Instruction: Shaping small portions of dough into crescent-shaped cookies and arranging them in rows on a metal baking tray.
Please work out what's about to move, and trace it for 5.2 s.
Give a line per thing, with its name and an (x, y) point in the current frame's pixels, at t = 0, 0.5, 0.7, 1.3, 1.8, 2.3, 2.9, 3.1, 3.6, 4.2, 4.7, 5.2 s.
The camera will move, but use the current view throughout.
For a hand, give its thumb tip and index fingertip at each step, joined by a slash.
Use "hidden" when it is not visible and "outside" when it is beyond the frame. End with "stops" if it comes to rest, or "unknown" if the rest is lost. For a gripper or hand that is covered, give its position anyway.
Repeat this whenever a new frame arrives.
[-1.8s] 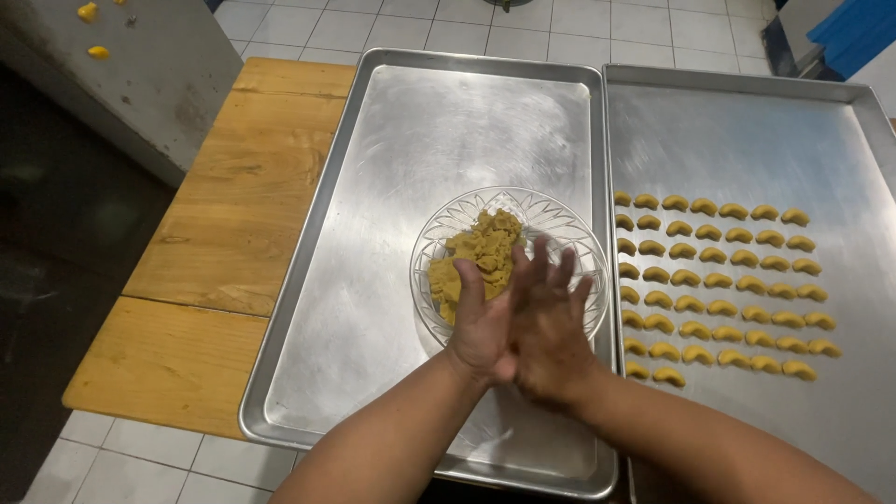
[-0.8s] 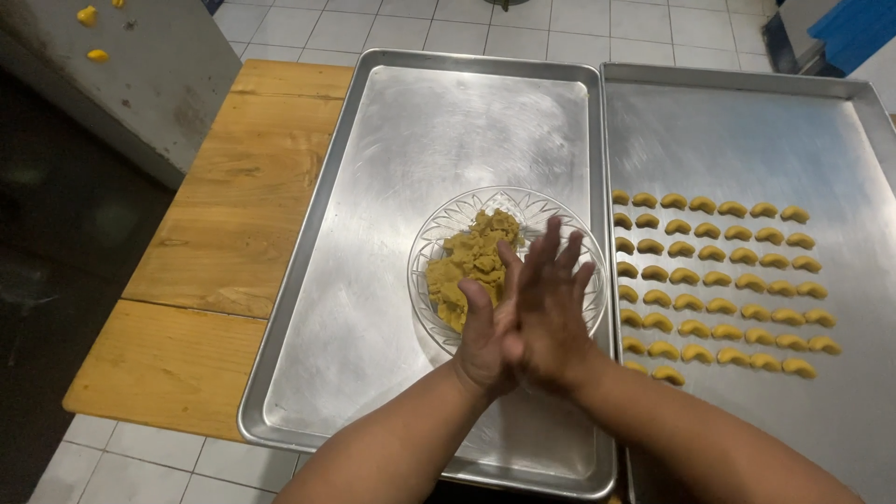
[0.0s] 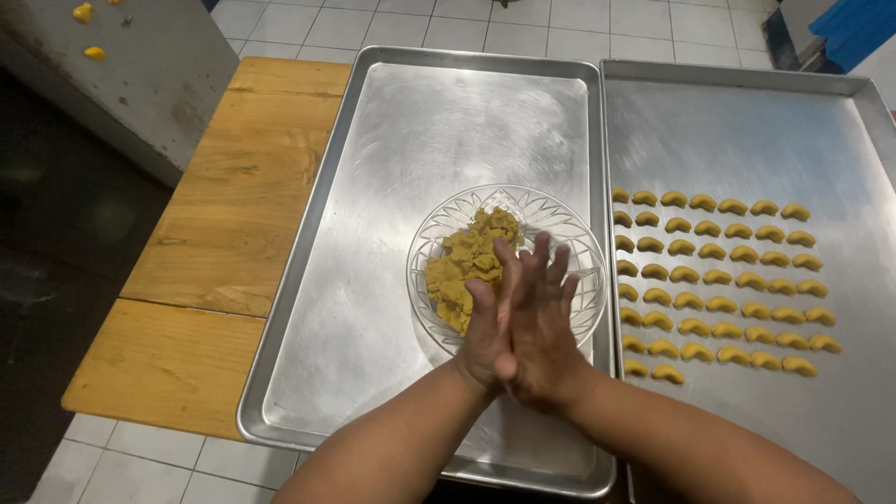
small yellow dough piece: hidden hidden hidden (535, 325) (599, 359) (695, 374) (711, 377) (712, 375) (705, 375) stops
left hand: (466, 320)/(523, 225) (461, 268)/(527, 223) (460, 274)/(532, 236) (454, 270)/(515, 239) (586, 303)/(582, 267) (636, 308)/(629, 285) (667, 339)/(640, 295) (670, 346)/(643, 299) (672, 347)/(662, 312) (612, 300)/(618, 271) (473, 237)/(465, 207) (490, 245)/(486, 220)
right hand: (529, 301)/(567, 214) (514, 321)/(550, 228) (516, 300)/(562, 214) (536, 341)/(540, 310) (593, 366)/(589, 347) (679, 372)/(679, 351) (705, 381)/(705, 366) (702, 381)/(703, 364) (714, 387)/(711, 378) (693, 392)/(693, 362) (512, 332)/(509, 273) (494, 311)/(492, 293)

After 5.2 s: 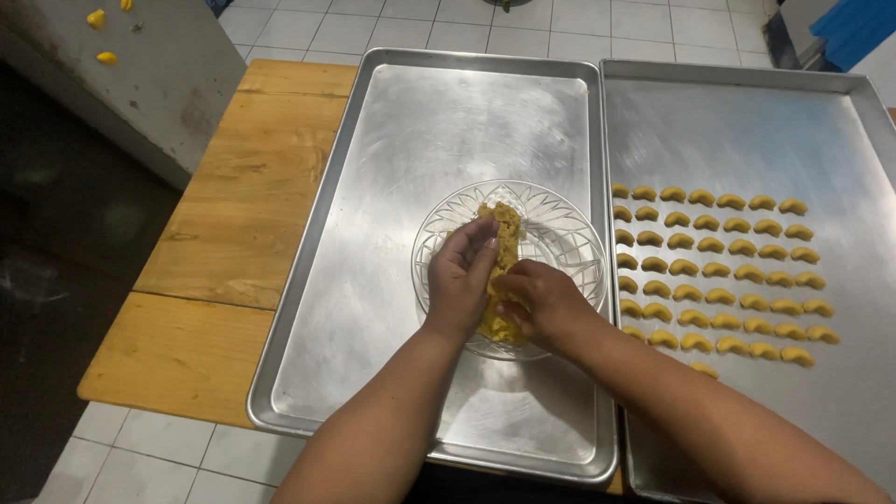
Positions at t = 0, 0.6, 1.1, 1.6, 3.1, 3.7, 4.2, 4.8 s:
small yellow dough piece: hidden (511, 281) (500, 294) (513, 306) hidden hidden (482, 293) (500, 300)
left hand: (494, 242)/(491, 218) (480, 239)/(506, 225) (478, 241)/(529, 243) (491, 248)/(536, 247) (494, 398)/(522, 262) (458, 264)/(570, 253) (398, 244)/(494, 210) (426, 249)/(503, 220)
right hand: (499, 309)/(496, 291) (526, 307)/(505, 274) (526, 334)/(499, 326) (524, 311)/(514, 305) (503, 375)/(532, 247) (537, 305)/(530, 230) (546, 309)/(539, 297) (526, 304)/(518, 288)

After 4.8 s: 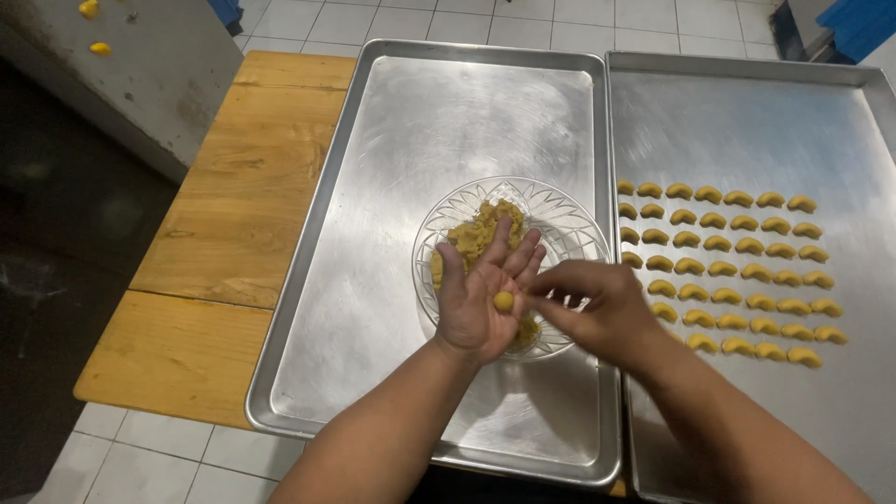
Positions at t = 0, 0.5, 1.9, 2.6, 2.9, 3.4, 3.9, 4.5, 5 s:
small yellow dough piece: (503, 300) hidden hidden (547, 322) (546, 323) (546, 324) (545, 325) (723, 385) (780, 388)
left hand: (427, 247)/(506, 218) (455, 260)/(550, 249) (469, 278)/(529, 246) (476, 302)/(548, 243) (467, 319)/(548, 240) (465, 253)/(573, 237) (468, 264)/(554, 241) (766, 309)/(721, 274) (783, 329)/(738, 296)
right hand: (529, 304)/(521, 288) (486, 378)/(484, 268) (497, 424)/(509, 298) (566, 285)/(606, 194) (515, 330)/(550, 231) (506, 306)/(545, 221) (553, 358)/(562, 298) (716, 402)/(725, 368) (778, 390)/(780, 373)

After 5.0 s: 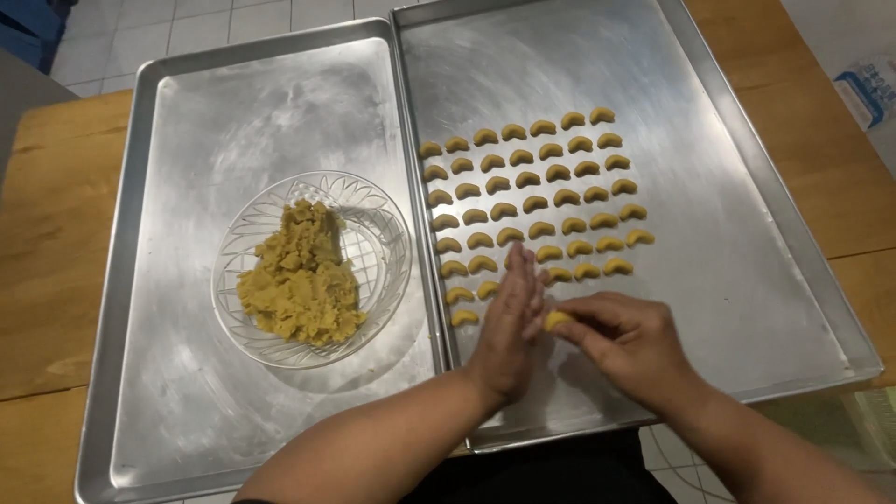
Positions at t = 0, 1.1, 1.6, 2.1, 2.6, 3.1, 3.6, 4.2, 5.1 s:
small yellow dough piece: (557, 321) (563, 303) stops
small yellow dough piece: hidden hidden hidden hidden hidden hidden hidden (345, 284) (267, 292)
left hand: (516, 272)/(508, 241) (530, 303)/(538, 286) (545, 332)/(550, 301) (528, 311)/(520, 310) (528, 326)/(519, 299) (284, 253)/(274, 223) (257, 247)/(265, 220) (247, 247)/(266, 218) (201, 247)/(280, 213)
right hand: (553, 324)/(551, 307) (575, 315)/(576, 291) (575, 314)/(573, 300) (573, 317)/(574, 298) (569, 325)/(573, 292) (394, 316)/(377, 300) (333, 298)/(331, 278) (348, 294)/(347, 275) (357, 279)/(340, 269)

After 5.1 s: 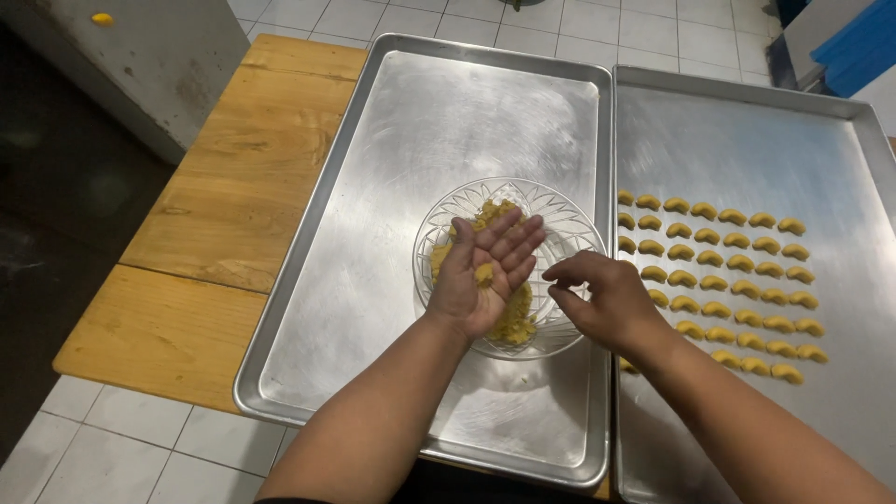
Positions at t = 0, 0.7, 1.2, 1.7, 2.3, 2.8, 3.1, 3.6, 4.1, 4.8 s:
left hand: (450, 214)/(520, 209) (435, 216)/(522, 210) (451, 219)/(535, 213) (468, 224)/(532, 219) (435, 220)/(520, 211) (427, 229)/(512, 221) (447, 227)/(562, 232) (466, 249)/(538, 246) (463, 254)/(540, 252) (463, 274)/(549, 238)
right hand: (555, 292)/(545, 277) (528, 302)/(538, 303) (524, 302)/(524, 276) (497, 288)/(493, 286) (587, 287)/(549, 276) (466, 339)/(491, 245) (458, 380)/(480, 246) (469, 407)/(465, 258) (471, 413)/(492, 278) (540, 299)/(589, 198)

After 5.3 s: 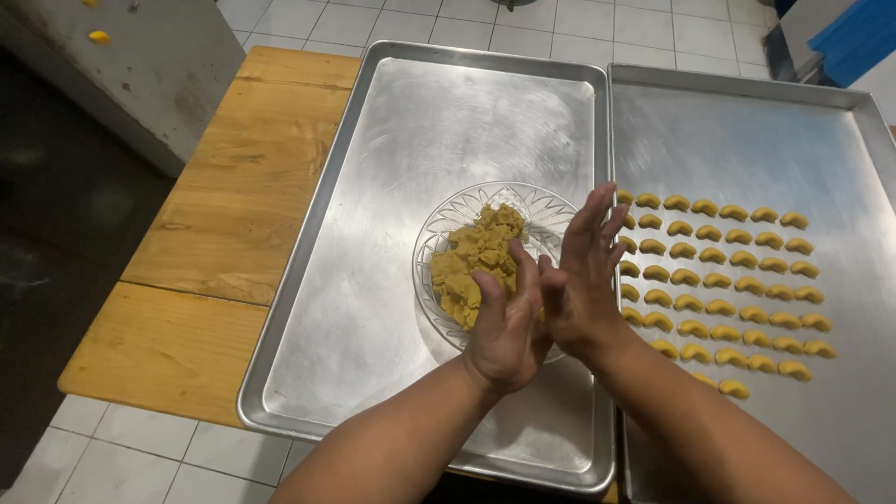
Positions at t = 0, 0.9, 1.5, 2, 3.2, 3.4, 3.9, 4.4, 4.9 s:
small yellow dough piece: hidden hidden (533, 319) (585, 347) (776, 390) (769, 388) (763, 389) (769, 388) hidden
left hand: (465, 277)/(535, 233) (467, 272)/(531, 225) (451, 259)/(550, 234) (520, 286)/(566, 248) (741, 376)/(722, 332) (740, 377)/(730, 339) (732, 377)/(724, 340) (706, 347)/(697, 310) (481, 234)/(470, 213)
right hand: (544, 285)/(590, 197) (556, 261)/(598, 192) (560, 287)/(589, 216) (588, 360)/(587, 339) (774, 398)/(774, 381) (768, 396)/(767, 377) (761, 403)/(763, 377) (785, 398)/(790, 366) (674, 358)/(657, 332)

